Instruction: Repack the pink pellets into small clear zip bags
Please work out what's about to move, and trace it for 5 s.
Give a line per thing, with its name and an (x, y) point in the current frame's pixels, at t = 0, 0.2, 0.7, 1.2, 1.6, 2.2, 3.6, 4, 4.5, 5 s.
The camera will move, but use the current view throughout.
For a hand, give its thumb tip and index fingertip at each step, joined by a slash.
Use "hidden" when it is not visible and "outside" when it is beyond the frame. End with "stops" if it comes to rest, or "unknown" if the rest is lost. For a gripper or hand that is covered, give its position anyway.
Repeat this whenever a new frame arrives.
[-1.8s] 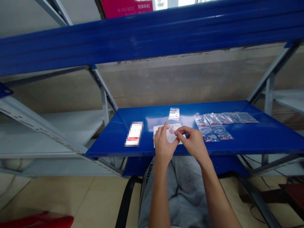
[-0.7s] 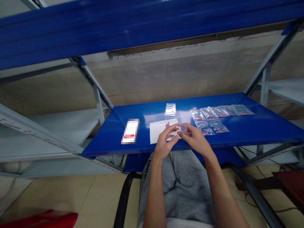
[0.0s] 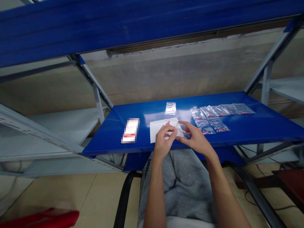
left hand: (176, 131)/(177, 131) (174, 132)/(174, 131) (179, 135)/(180, 134) (179, 135)/(178, 134) (176, 135)/(177, 135) (166, 130)/(166, 126) (167, 128)/(168, 126) (168, 129)/(167, 127) (169, 128)/(169, 128) (171, 127)/(173, 128)

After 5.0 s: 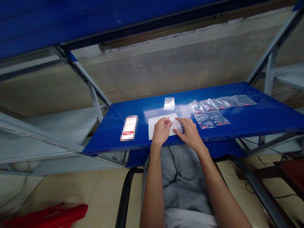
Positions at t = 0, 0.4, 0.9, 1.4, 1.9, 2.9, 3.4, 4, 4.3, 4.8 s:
left hand: (170, 123)/(171, 124) (168, 124)/(173, 123) (167, 124)/(169, 124) (167, 123)/(168, 124) (174, 126)/(176, 126) (165, 123)/(166, 122) (164, 122)/(165, 122) (170, 125)/(173, 123) (165, 125)/(166, 122) (166, 123)/(167, 123)

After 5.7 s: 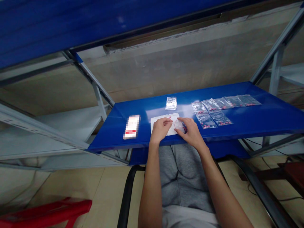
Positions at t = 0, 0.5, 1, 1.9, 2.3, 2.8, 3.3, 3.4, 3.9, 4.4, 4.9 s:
left hand: (170, 123)/(173, 122) (169, 122)/(171, 121) (169, 121)/(171, 121) (178, 125)/(180, 123) (174, 122)/(174, 123) (177, 125)/(172, 119) (177, 130)/(175, 126) (177, 130)/(174, 127) (175, 125)/(173, 122) (174, 123)/(176, 124) (172, 125)/(171, 127)
right hand: (176, 129)/(176, 120) (176, 129)/(176, 120) (176, 129)/(176, 120) (177, 128)/(177, 118) (179, 127)/(180, 115) (183, 123)/(182, 121) (181, 126)/(182, 119) (180, 129)/(181, 120) (179, 135)/(178, 127) (181, 123)/(180, 125) (180, 124)/(180, 127)

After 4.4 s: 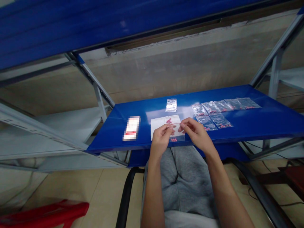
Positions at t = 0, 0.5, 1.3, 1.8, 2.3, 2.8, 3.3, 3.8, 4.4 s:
small clear zip bag: (177, 132) (178, 131) (179, 135) (180, 133) (199, 131) (235, 114) (234, 115) (235, 120) (235, 120)
left hand: (174, 126)/(177, 126) (173, 127)/(171, 129) (178, 130)/(177, 129) (176, 129)/(176, 130) (194, 122)/(192, 124) (227, 109)/(227, 107) (222, 109)/(223, 107) (182, 103)/(183, 101) (171, 108)/(169, 107)
right hand: (181, 125)/(180, 127) (180, 126)/(180, 130) (178, 129)/(178, 131) (180, 128)/(181, 133) (199, 126)/(198, 129) (236, 113)/(239, 115) (236, 116)/(237, 115) (205, 104)/(203, 104) (178, 101)/(176, 101)

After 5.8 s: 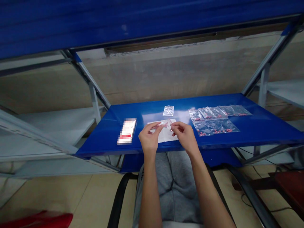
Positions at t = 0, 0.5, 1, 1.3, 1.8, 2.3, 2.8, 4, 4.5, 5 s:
small clear zip bag: (166, 130) (167, 134) (165, 135) (166, 135) (167, 136) (169, 136) (169, 137) (163, 137) (159, 133) (161, 134)
left hand: (162, 124)/(161, 123) (172, 139)/(169, 121) (172, 139)/(167, 125) (176, 142)/(170, 125) (176, 144)/(172, 126) (175, 143)/(172, 128) (174, 144)/(171, 127) (169, 138)/(167, 129) (164, 135)/(159, 127) (165, 135)/(160, 127)
right hand: (171, 127)/(170, 127) (168, 132)/(170, 133) (169, 132)/(169, 134) (171, 134)/(170, 133) (170, 137)/(170, 132) (171, 135)/(174, 131) (172, 137)/(167, 137) (168, 137)/(168, 141) (171, 125)/(170, 125) (169, 125)/(168, 126)

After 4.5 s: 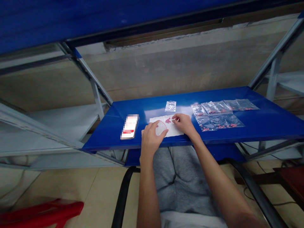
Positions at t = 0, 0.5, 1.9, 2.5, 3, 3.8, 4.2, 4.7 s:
right hand: (173, 120)/(172, 120) (171, 120)/(170, 121) (169, 122)/(167, 121) (171, 122)/(169, 123) (172, 124)/(168, 125) (171, 121)/(170, 122) (168, 123)/(166, 124) (173, 118)/(170, 118)

